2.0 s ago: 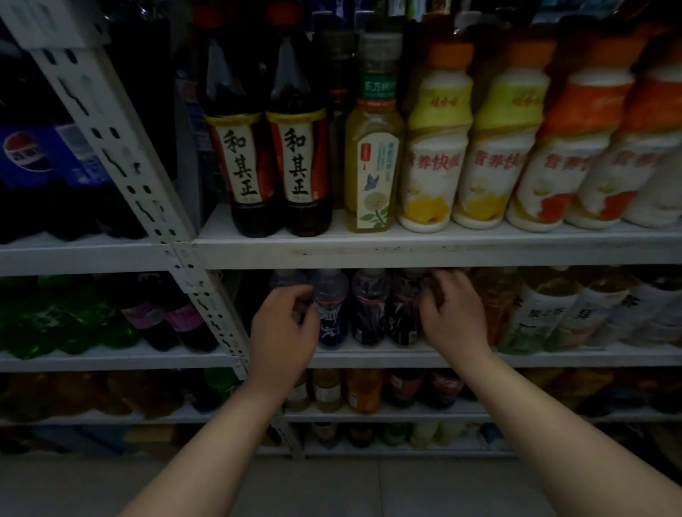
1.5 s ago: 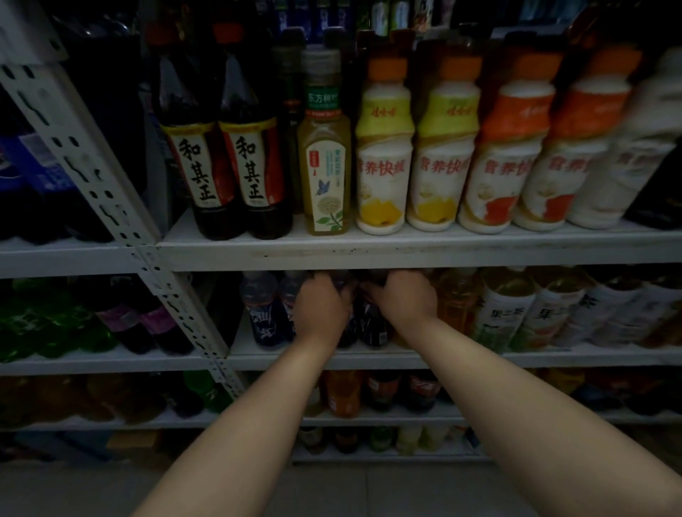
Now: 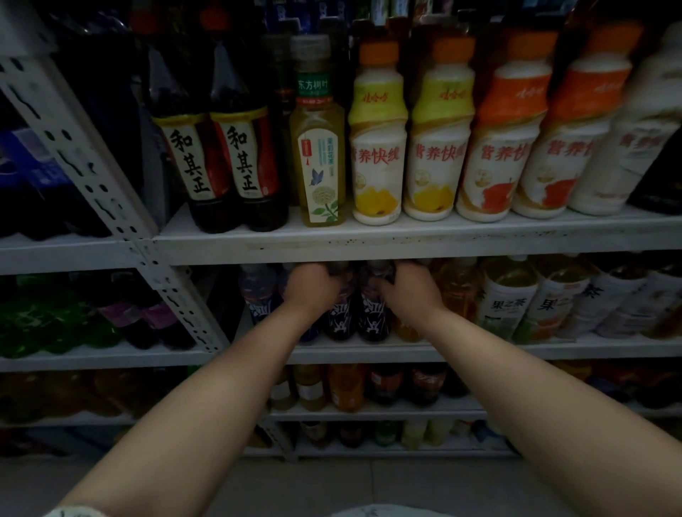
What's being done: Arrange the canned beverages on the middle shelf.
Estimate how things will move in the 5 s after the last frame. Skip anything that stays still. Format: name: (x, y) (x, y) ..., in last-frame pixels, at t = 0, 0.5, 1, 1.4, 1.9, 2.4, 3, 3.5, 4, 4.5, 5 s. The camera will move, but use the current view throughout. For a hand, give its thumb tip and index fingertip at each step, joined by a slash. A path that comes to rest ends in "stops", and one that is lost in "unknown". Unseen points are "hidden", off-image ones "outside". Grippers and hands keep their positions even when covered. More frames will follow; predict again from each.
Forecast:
orange sports drink bottle: (406, 325) (406, 325) (406, 325) (423, 307) (419, 304) (416, 304) (412, 296) stops
orange sports drink bottle: (458, 291) (458, 291) (458, 291) (460, 308) (461, 305) stops
fruit tea bottle with white and green label: (551, 298) (551, 298) (551, 298) (551, 298) (551, 298) (551, 298) (551, 298) (551, 298) (551, 298) (558, 307) (578, 285)
left hand: (350, 270)/(339, 262) (347, 272)/(338, 262) (411, 302)/(411, 280) (419, 279)/(422, 280) (433, 276)/(420, 273) (432, 277)/(415, 258) (450, 331)/(448, 305) (519, 352)/(490, 310) (527, 361)/(516, 321) (462, 290)/(435, 282) (461, 299)/(436, 296)
right hand: (371, 276)/(378, 258) (374, 277)/(381, 262) (483, 276)/(484, 260) (466, 273)/(468, 278) (458, 276)/(465, 285) (455, 272)/(458, 271) (556, 287)/(549, 272) (496, 279)/(514, 279) (501, 286)/(500, 271) (521, 283)/(509, 269) (613, 282)/(616, 254)

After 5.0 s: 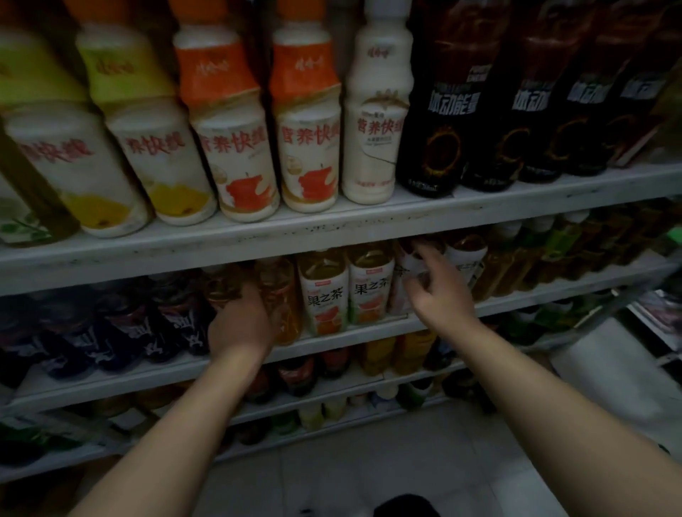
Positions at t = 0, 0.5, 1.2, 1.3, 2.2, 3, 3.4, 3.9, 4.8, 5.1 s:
fruit tea bottle with white and pink label: (465, 259) (465, 259) (465, 259) (465, 259) (461, 268) (459, 276) (456, 275) (459, 274) (449, 260) (449, 260)
square tea bottle with green neck band: hidden hidden hidden hidden hidden hidden hidden hidden (550, 243) (540, 258)
left hand: (279, 300)/(251, 300) (287, 294)/(246, 273) (397, 282)/(376, 260) (402, 281)/(380, 255) (434, 252)/(411, 243) (423, 260)/(420, 231) (424, 263)/(417, 232) (427, 265)/(414, 230) (500, 279)/(489, 246) (519, 244)/(504, 229)
right hand: (402, 268)/(408, 239) (446, 253)/(433, 235) (419, 253)/(418, 239) (424, 255)/(418, 239) (476, 230)/(471, 229) (459, 227)/(478, 245) (455, 240)/(466, 228) (456, 250)/(470, 224) (546, 252)/(547, 244) (538, 227)/(549, 218)

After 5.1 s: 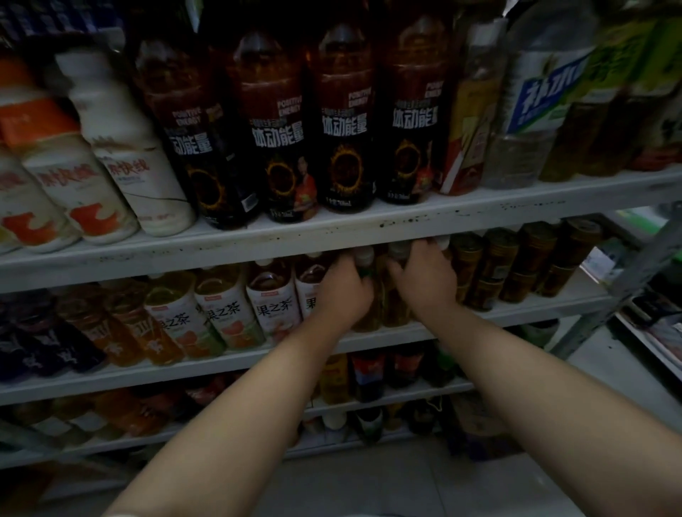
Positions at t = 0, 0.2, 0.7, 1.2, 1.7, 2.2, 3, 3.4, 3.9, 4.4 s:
stack of two gold Red Bull cans: (465, 267) (465, 267) (465, 267) (465, 267) (465, 267) (465, 267) (465, 267) (465, 267) (465, 267) (478, 268)
left hand: (367, 273)/(359, 256) (364, 268)/(362, 261) (371, 264)/(353, 263) (364, 271)/(353, 265) (364, 269)/(356, 255) (363, 269)/(355, 257) (420, 330)/(424, 320) (453, 322)/(447, 320) (464, 303)/(450, 301) (475, 287)/(446, 293)
right hand: (385, 255)/(406, 245) (392, 252)/(398, 256) (398, 257)/(387, 247) (433, 262)/(420, 246) (430, 246)/(431, 229) (429, 243)/(432, 233) (427, 253)/(429, 239) (431, 251)/(427, 232) (502, 239)/(481, 231) (488, 244)/(469, 232)

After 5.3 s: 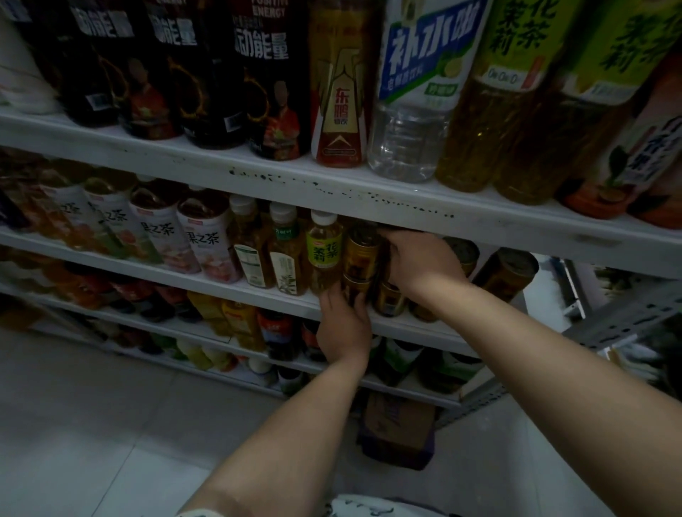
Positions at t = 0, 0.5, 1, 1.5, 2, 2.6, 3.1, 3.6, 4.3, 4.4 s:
stack of two gold Red Bull cans: (391, 290) (396, 273) (399, 273) stops
left hand: (359, 291)/(335, 281) (361, 296)/(335, 287) (405, 304)/(370, 286) (408, 309)/(372, 288) (401, 306)/(375, 285) (408, 305)/(377, 283) (406, 301)/(379, 283) (405, 301)/(379, 284) (409, 300)/(385, 281) (408, 300)/(385, 280)
right hand: (393, 242)/(372, 224) (404, 259)/(403, 224) (399, 254)/(405, 226) (404, 251)/(409, 234) (407, 254)/(413, 238) (409, 256)/(405, 237) (410, 249)/(413, 250) (408, 248)/(420, 256) (417, 251)/(412, 237) (417, 250)/(411, 231)

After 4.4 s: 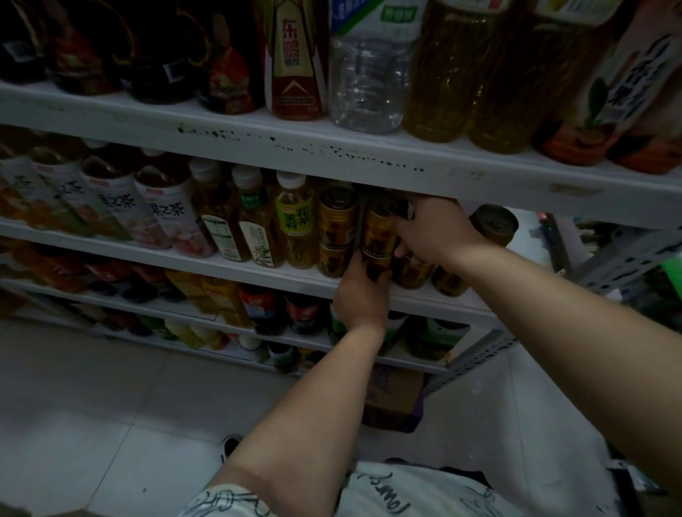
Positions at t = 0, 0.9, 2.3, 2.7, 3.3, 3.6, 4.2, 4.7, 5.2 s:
stack of two gold Red Bull cans: (413, 267) (413, 267) (432, 247) (429, 250) (419, 247) stops
left hand: (387, 267)/(363, 247) (396, 281)/(374, 272) (429, 276)/(400, 257) (440, 282)/(399, 284) (423, 277)/(387, 275) (422, 277)/(392, 279) (416, 290)/(410, 302) (469, 311)/(434, 272) (483, 300)/(430, 271)
right hand: (392, 212)/(385, 192) (457, 246)/(439, 211) (446, 224)/(434, 202) (444, 226)/(434, 206) (438, 221)/(425, 206) (463, 229)/(450, 214) (454, 275)/(468, 247) stops

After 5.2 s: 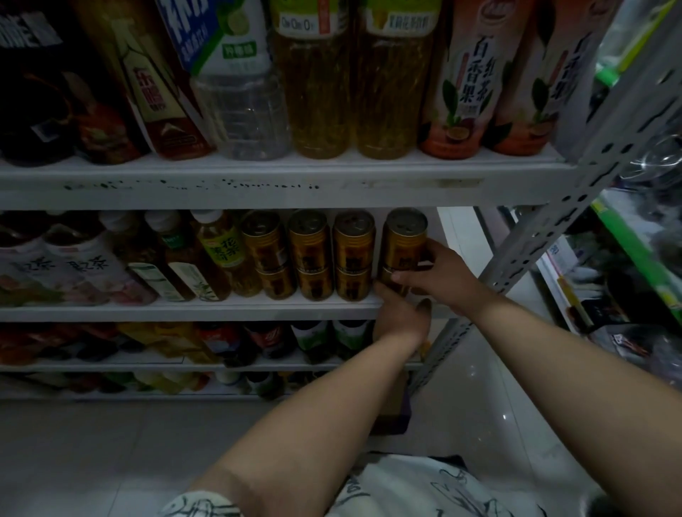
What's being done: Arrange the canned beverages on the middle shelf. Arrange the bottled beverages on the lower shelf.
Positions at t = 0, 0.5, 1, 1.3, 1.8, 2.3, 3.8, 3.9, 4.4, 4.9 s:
large dark bottle with green and white label: (353, 338) hidden hidden hidden hidden hidden (329, 348) (329, 350) (332, 353) (346, 342)
left hand: (423, 294)/(372, 275) (398, 284)/(379, 289) (384, 298)/(378, 289) (389, 298)/(379, 279) (397, 308)/(375, 280) (349, 331)/(355, 332) (317, 338)/(293, 307) (313, 338)/(292, 307) (312, 348)/(296, 315) (310, 348)/(301, 307)
right hand: (389, 274)/(403, 245) (398, 276)/(401, 247) (388, 273)/(395, 245) (388, 272)/(394, 246) (388, 280)/(394, 251) (387, 279)/(396, 249) (336, 340)/(366, 308) (336, 342)/(368, 313) (332, 340)/(369, 322) (334, 351)/(374, 333)

